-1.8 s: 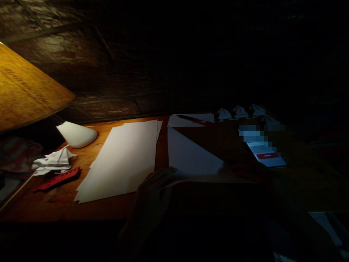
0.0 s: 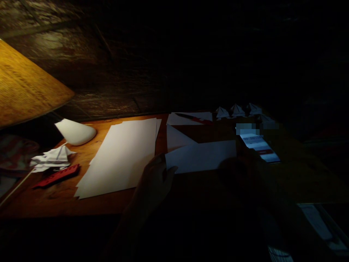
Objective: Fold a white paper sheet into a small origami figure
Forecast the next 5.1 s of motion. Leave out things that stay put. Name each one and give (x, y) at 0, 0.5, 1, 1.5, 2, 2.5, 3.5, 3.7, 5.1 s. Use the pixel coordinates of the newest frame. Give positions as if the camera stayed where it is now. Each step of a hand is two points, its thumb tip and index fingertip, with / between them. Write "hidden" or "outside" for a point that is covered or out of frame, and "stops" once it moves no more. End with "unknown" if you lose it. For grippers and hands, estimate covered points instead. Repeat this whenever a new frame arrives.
left hand: (175, 165)/(176, 165) (174, 166)/(176, 163) (174, 166)/(172, 169) (174, 165)/(170, 172) (173, 166)/(170, 170) (173, 166)/(170, 170) (172, 166)/(174, 147) (172, 167)/(180, 149) (176, 171)/(188, 161)
right hand: (232, 162)/(231, 165) (231, 162)/(229, 165) (228, 160)/(233, 167) (230, 159)/(236, 165) (228, 159)/(236, 167) stops

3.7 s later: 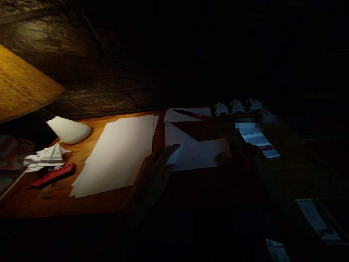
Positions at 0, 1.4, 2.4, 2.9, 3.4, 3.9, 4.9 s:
left hand: (170, 164)/(177, 146) (175, 168)/(186, 158) (182, 175)/(200, 167) (180, 175)/(202, 168) (183, 178)/(204, 168) (183, 179)/(204, 168) (187, 181)/(206, 168)
right hand: (223, 156)/(237, 165) (225, 156)/(237, 163) (225, 155)/(237, 164) (226, 156)/(237, 163) (226, 156)/(238, 165) (228, 157)/(236, 163) (214, 188)/(211, 163)

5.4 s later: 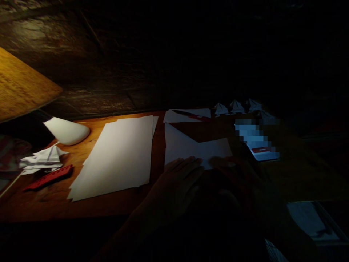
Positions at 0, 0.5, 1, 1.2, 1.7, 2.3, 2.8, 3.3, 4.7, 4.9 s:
left hand: (195, 184)/(206, 171) (202, 186)/(210, 170) (201, 185)/(209, 170) (202, 185)/(209, 170) (201, 186)/(209, 170) (201, 184)/(209, 169) (187, 184)/(197, 171) (174, 182)/(187, 171) (163, 176)/(168, 173) (160, 175)/(164, 174)
right hand: (221, 187)/(217, 165) (223, 184)/(218, 167) (228, 182)/(224, 166) (231, 180)/(228, 165) (234, 177)/(232, 162) (217, 197)/(213, 168) (219, 191)/(213, 168) stops

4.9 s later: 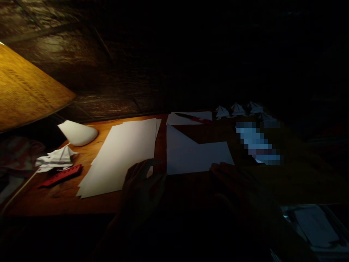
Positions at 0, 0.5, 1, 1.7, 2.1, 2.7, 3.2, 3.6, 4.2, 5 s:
white paper sheet: (194, 154) (188, 153) (194, 185) (189, 170) (190, 185) (198, 176) (198, 176) (194, 174) (188, 174) (189, 174)
left hand: (162, 175)/(166, 175) (152, 173)/(152, 157) (162, 162)/(175, 144) (146, 166)/(140, 178) (170, 178)/(182, 167) (197, 186)/(203, 155) (195, 183)/(199, 156) (190, 171)/(191, 160) (186, 167)/(186, 139) (182, 164)/(185, 140)
right hand: (220, 191)/(213, 170) (214, 155)/(211, 130) (230, 157)/(216, 152) (230, 138)/(218, 140) (207, 134)/(198, 130) (196, 125)/(190, 113) (200, 133)/(195, 130) (191, 154)/(192, 150) (179, 165)/(185, 140) (181, 155)/(198, 141)

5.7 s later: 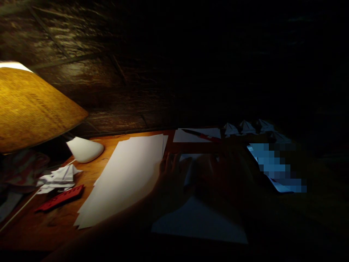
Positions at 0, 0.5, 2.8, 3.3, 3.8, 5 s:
red-handled knife: (202, 135) (202, 135) hidden (230, 157) (224, 154) (221, 150)
left hand: (193, 182)/(191, 160) (195, 180)/(191, 160) (204, 203)/(212, 168) (205, 203)/(212, 166) (203, 202)/(215, 173) (205, 210)/(210, 174)

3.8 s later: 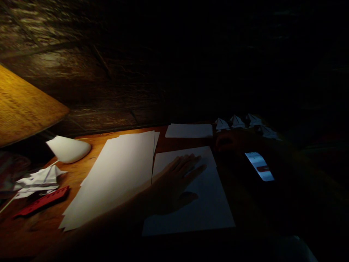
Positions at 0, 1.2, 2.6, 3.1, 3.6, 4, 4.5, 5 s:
red-handled knife: (215, 148) (212, 145) (212, 145) (213, 145) (209, 144) (211, 145) (214, 144) (209, 143)
left hand: (194, 196)/(205, 167) (196, 203)/(201, 169) stops

